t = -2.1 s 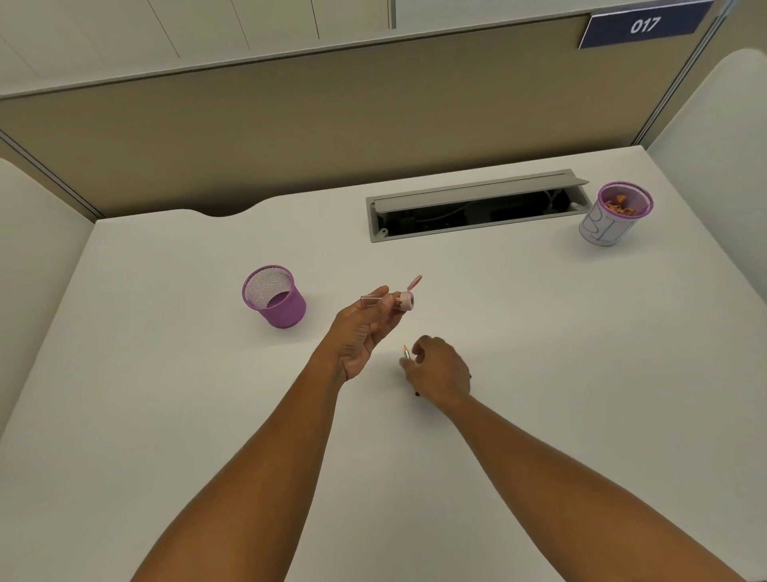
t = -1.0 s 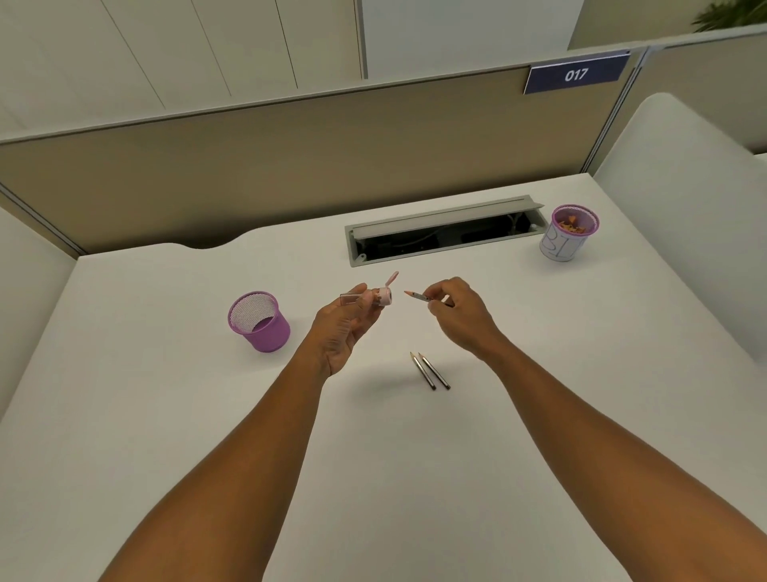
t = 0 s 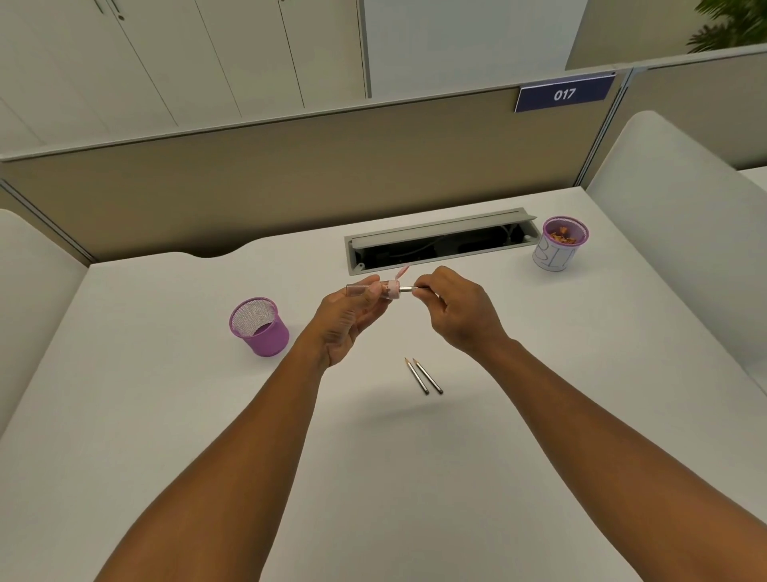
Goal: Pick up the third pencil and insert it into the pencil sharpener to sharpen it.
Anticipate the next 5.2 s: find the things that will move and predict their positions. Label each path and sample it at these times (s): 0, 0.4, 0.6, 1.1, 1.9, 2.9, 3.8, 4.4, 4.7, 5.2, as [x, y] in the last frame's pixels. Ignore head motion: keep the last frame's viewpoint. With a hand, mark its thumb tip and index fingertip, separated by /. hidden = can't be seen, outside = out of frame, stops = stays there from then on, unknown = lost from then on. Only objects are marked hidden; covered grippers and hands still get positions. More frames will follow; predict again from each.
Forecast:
right hand: [419, 289]/[419, 289] [425, 280]/[428, 302] [422, 278]/[417, 297] [435, 282]/[439, 290] [430, 289]/[432, 293] [419, 296]/[423, 302] [410, 289]/[414, 298] [427, 286]/[432, 304] [428, 294]/[421, 311] [431, 296]/[436, 306]

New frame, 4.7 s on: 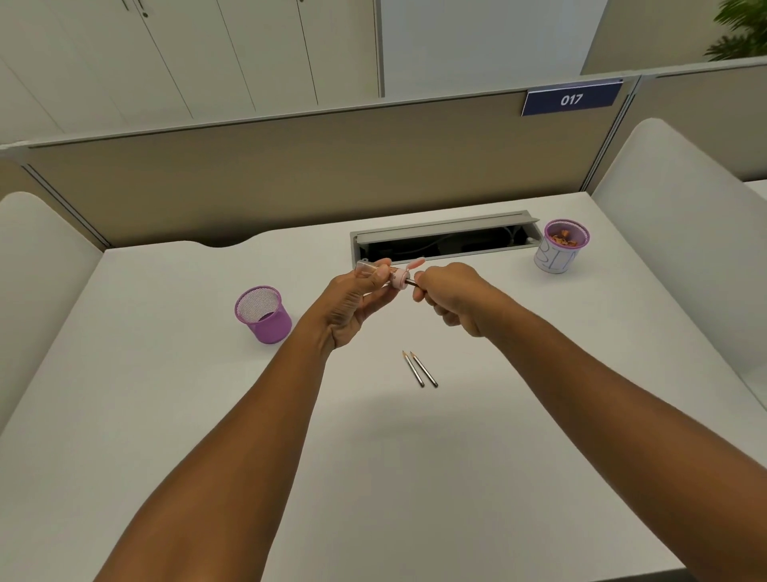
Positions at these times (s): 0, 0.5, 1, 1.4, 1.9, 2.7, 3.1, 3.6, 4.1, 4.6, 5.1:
pink pencil sharpener: [398, 278] [394, 279] [394, 282] [392, 285] [398, 288] [381, 291] [376, 297] [372, 316] [372, 316] [380, 311] [404, 272]
clear sharpener shavings container: [370, 272] [366, 274] [366, 276] [364, 281] [371, 281] [354, 288] [349, 297] [348, 316] [350, 317] [357, 315] [397, 286]
black and silver pencil: [412, 284] [411, 284] [412, 288] [406, 288] [415, 294] [411, 294] [405, 323] [401, 366] [403, 367] [412, 377] [412, 377]
left hand: [390, 271]/[396, 268] [386, 271]/[392, 272] [386, 276]/[390, 269] [382, 277]/[389, 277] [389, 284]/[395, 276] [369, 285]/[374, 282] [365, 294]/[369, 289] [363, 311]/[371, 313] [366, 310]/[370, 314] [372, 310]/[381, 304] [395, 276]/[408, 276]
right hand: [423, 285]/[416, 300] [427, 287]/[431, 297] [427, 288]/[421, 303] [416, 293]/[421, 299] [427, 291]/[418, 307] [421, 288]/[420, 304] [416, 330]/[414, 331] [414, 370]/[408, 369] [413, 370]/[415, 370] [419, 339]/[419, 344] [416, 286]/[415, 278]

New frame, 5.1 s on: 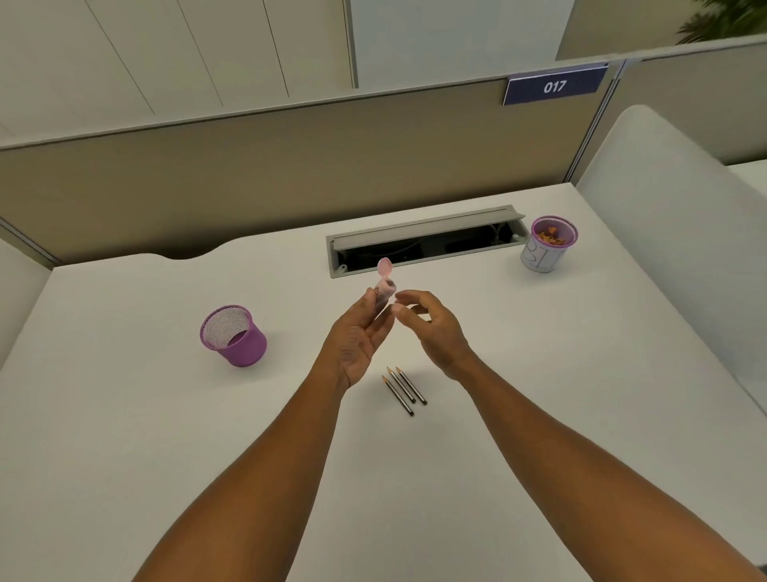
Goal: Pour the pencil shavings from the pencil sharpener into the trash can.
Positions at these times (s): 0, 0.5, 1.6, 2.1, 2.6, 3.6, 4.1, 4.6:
pink pencil sharpener: [385, 289] [428, 264] [490, 235] [491, 230] [502, 218] [511, 204] [507, 199] [527, 188]
clear sharpener shavings container: [378, 305] [422, 282] hidden hidden hidden [512, 217] [508, 211] [526, 207]
left hand: [375, 294]/[390, 293] [420, 268]/[432, 272] [497, 228]/[508, 220] [498, 226]/[511, 219] [503, 212]/[514, 207] [513, 196]/[530, 192] [506, 188]/[522, 185] [529, 175]/[536, 177]
right hand: [398, 305]/[397, 294] [424, 278]/[427, 262] [491, 241]/[477, 243] [493, 241]/[488, 230] [504, 224]/[485, 235] [502, 219]/[506, 204] [512, 212]/[495, 211] [522, 214]/[521, 204]

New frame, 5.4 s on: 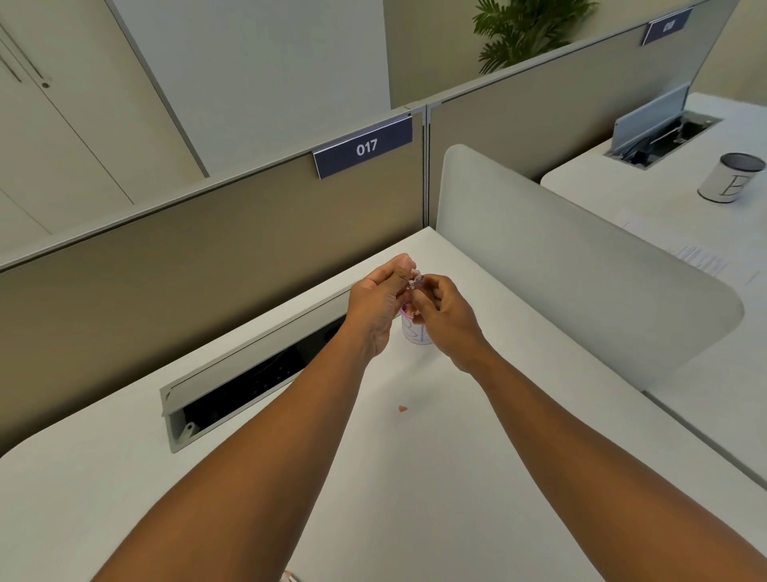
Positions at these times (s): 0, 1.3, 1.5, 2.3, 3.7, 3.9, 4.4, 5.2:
pink pencil sharpener: [409, 271] [409, 289] stops
clear sharpener shavings container: [417, 283] [440, 282] [436, 285] [446, 277] [427, 286] [430, 279] [436, 299] [443, 289]
left hand: [407, 261]/[409, 261] [415, 285]/[411, 278] [413, 291]/[411, 283] [419, 275]/[418, 283] [409, 269]/[410, 289] [411, 269]/[409, 290] [418, 278]/[411, 293] [408, 275]/[410, 293]
right hand: [416, 288]/[418, 278] [435, 283]/[440, 259] [432, 282]/[440, 262] [440, 279]/[450, 262] [430, 284]/[444, 286] [431, 282]/[445, 286] [431, 294]/[444, 293] [437, 296]/[452, 282]

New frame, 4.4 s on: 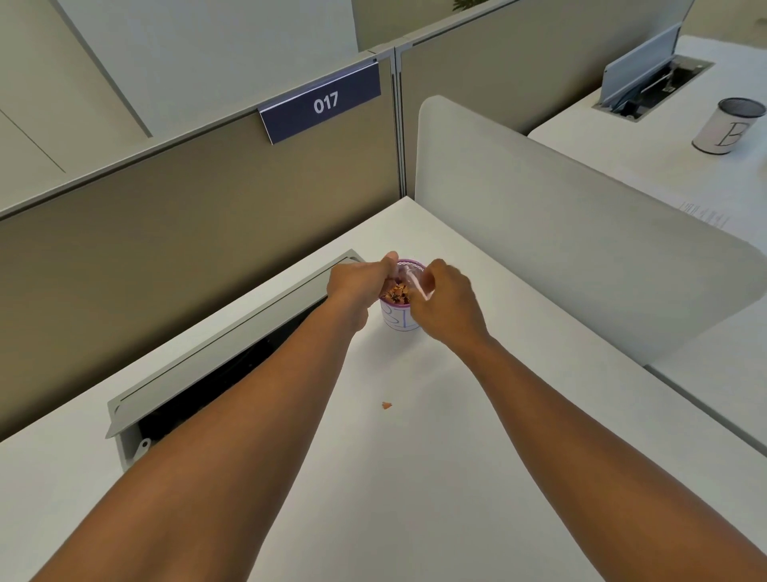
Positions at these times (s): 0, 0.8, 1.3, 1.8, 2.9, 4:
clear sharpener shavings container: [417, 282] [425, 269] [411, 269] [410, 268] [402, 280] [426, 262]
left hand: [395, 258]/[388, 276] [384, 255]/[388, 276] [386, 263]/[387, 278] [389, 260]/[387, 276] [385, 272]/[386, 281] [384, 268]/[383, 275]
right hand: [412, 276]/[427, 274] [419, 278]/[435, 260] [393, 272]/[403, 268] [401, 276]/[402, 272] [392, 285]/[401, 272] [414, 268]/[424, 258]

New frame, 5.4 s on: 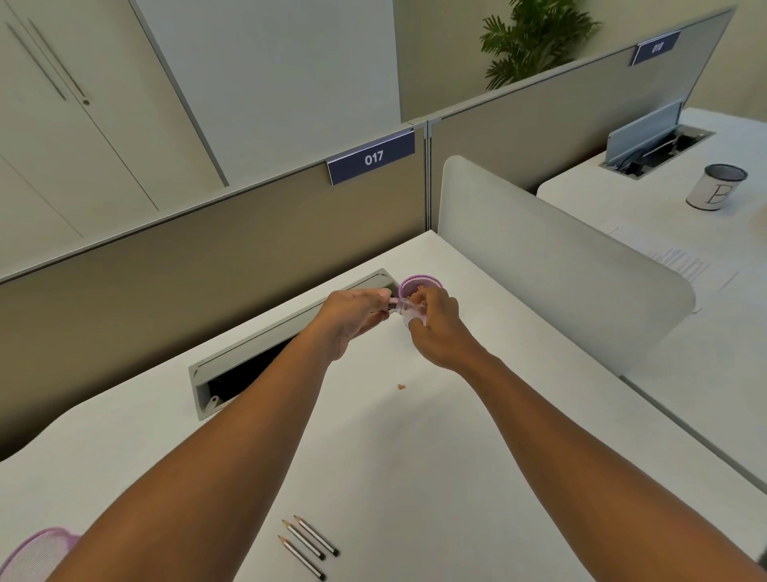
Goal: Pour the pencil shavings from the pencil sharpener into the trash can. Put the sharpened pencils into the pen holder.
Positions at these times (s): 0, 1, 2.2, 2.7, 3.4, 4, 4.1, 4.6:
pink pencil sharpener: [393, 302] [370, 356] [366, 456] [376, 460] [382, 463] stops
clear sharpener shavings container: [411, 308] hidden [372, 468] [384, 470] [395, 479] stops
small pencil shaving: [401, 386] [401, 386] [401, 386] [401, 386] [401, 386] [401, 386] [400, 386] [406, 300]
left hand: [390, 298]/[393, 298] [377, 378]/[376, 343] [357, 452]/[363, 453] [361, 459]/[371, 452] [349, 421]/[339, 396] [355, 414]/[341, 388] stops
right hand: [414, 321]/[413, 301] [368, 349]/[350, 387] [370, 477]/[375, 460] [380, 483]/[387, 468] [408, 393]/[407, 385] [408, 388]/[401, 389] [410, 390]/[401, 392] [413, 301]/[411, 300]

